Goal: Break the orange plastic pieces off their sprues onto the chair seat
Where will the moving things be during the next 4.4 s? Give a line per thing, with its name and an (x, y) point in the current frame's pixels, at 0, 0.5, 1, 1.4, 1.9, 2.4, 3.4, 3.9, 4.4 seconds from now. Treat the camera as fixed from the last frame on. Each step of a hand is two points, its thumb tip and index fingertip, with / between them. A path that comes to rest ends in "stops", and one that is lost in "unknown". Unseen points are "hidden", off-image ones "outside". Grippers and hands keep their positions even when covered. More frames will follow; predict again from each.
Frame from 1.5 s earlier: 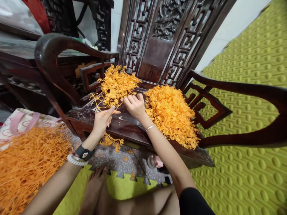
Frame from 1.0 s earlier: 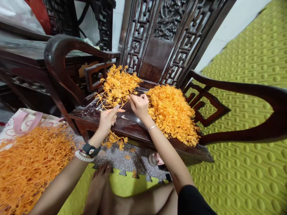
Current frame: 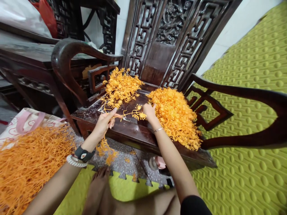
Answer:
orange plastic branching sprue: (117, 115) (114, 112) (116, 112) (114, 112) (113, 112) (123, 130) (120, 140) (87, 125) (137, 141)
left hand: (116, 109)/(121, 118) (118, 111)/(119, 113) (119, 112)/(120, 113) (117, 111)/(118, 112) (118, 111)/(120, 113) (126, 131)/(117, 143) (120, 148)/(104, 170) (85, 123)/(86, 101) (158, 148)/(151, 149)
right hand: (143, 110)/(142, 110) (137, 95)/(124, 102) (136, 94)/(135, 104) (131, 104)/(122, 108) (127, 108)/(128, 111) (140, 100)/(140, 110) (143, 104)/(141, 109) (132, 134)/(135, 148) (145, 123)/(146, 134)

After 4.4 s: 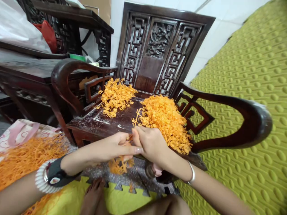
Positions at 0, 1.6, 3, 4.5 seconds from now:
orange plastic branching sprue: (126, 146) (79, 177) (104, 158) (96, 158)
left hand: (143, 151)/(139, 153) (67, 183)/(79, 173) (114, 148)/(108, 165) (105, 151)/(100, 169)
right hand: (133, 129)/(136, 139) (139, 145)/(139, 145) (114, 167)/(112, 166) (128, 183)/(125, 189)

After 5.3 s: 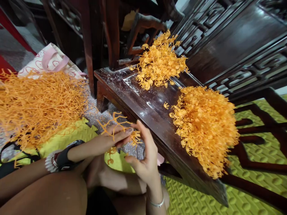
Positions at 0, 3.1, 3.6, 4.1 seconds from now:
orange plastic branching sprue: (120, 129) outside (37, 110) (34, 88)
left hand: (132, 129)/(123, 145) outside/(31, 63) (60, 110)/(68, 130) (26, 92)/(30, 118)

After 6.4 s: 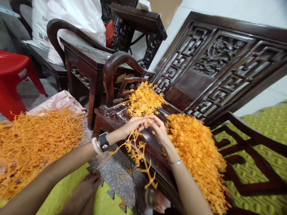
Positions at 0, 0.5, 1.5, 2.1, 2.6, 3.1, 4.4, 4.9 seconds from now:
orange plastic branching sprue: (137, 140) (137, 139) (141, 140) (138, 128) (138, 132) (141, 135) (143, 146) (143, 142)
left hand: (148, 119)/(145, 126) (146, 120)/(141, 127) (152, 124)/(143, 131) (143, 115)/(136, 122) (147, 120)/(140, 127) (147, 122)/(141, 129) (149, 133)/(152, 125) (148, 126)/(150, 122)
right hand: (148, 119)/(146, 118) (147, 124)/(144, 124) (159, 120)/(156, 118) (148, 124)/(145, 122) (156, 120)/(153, 119) (159, 121)/(155, 118) (163, 123)/(161, 119) (164, 117)/(154, 116)

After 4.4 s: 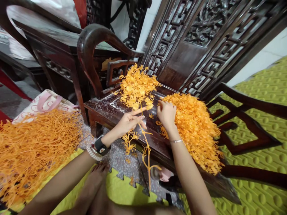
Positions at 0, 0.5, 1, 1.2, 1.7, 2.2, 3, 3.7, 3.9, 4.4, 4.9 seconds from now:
orange plastic branching sprue: (141, 130) (141, 127) (141, 124) (140, 123) (137, 124) (131, 132) (133, 131) (129, 144) (124, 145) (121, 139) (133, 128)
left hand: (145, 117)/(147, 109) (143, 111)/(145, 106) (143, 105)/(144, 106) (140, 105)/(142, 105) (138, 106)/(138, 109) (142, 105)/(140, 113) (143, 107)/(137, 119) (143, 129)/(132, 143) (139, 132)/(125, 149) (133, 114)/(135, 132) (141, 109)/(141, 113)
right hand: (159, 105)/(156, 102) (159, 98)/(148, 99) (146, 105)/(145, 104) (145, 106)/(145, 105) (143, 107)/(143, 110) (139, 110)/(140, 110) (140, 107)/(143, 114) (145, 130)/(148, 143) (141, 134)/(144, 145) (165, 106)/(161, 113) (162, 114)/(159, 114)

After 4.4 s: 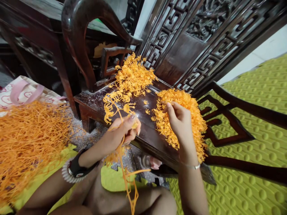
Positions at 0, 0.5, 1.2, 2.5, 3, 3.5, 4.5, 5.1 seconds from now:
orange plastic branching sprue: (122, 142) (131, 125) (136, 129) (136, 130) (134, 129) (132, 129) (133, 133) (131, 134)
left hand: (136, 115)/(137, 133) (140, 105)/(140, 109) (148, 113)/(144, 117) (147, 107)/(142, 112) (145, 103)/(138, 110) (138, 102)/(135, 111) (144, 110)/(140, 118) (142, 109)/(140, 119)
right hand: (166, 104)/(161, 112) (159, 110)/(155, 110) (143, 108)/(140, 110) (145, 110)/(144, 111) (141, 104)/(143, 107) (153, 99)/(155, 101) (144, 105)/(139, 110) (145, 108)/(145, 113)

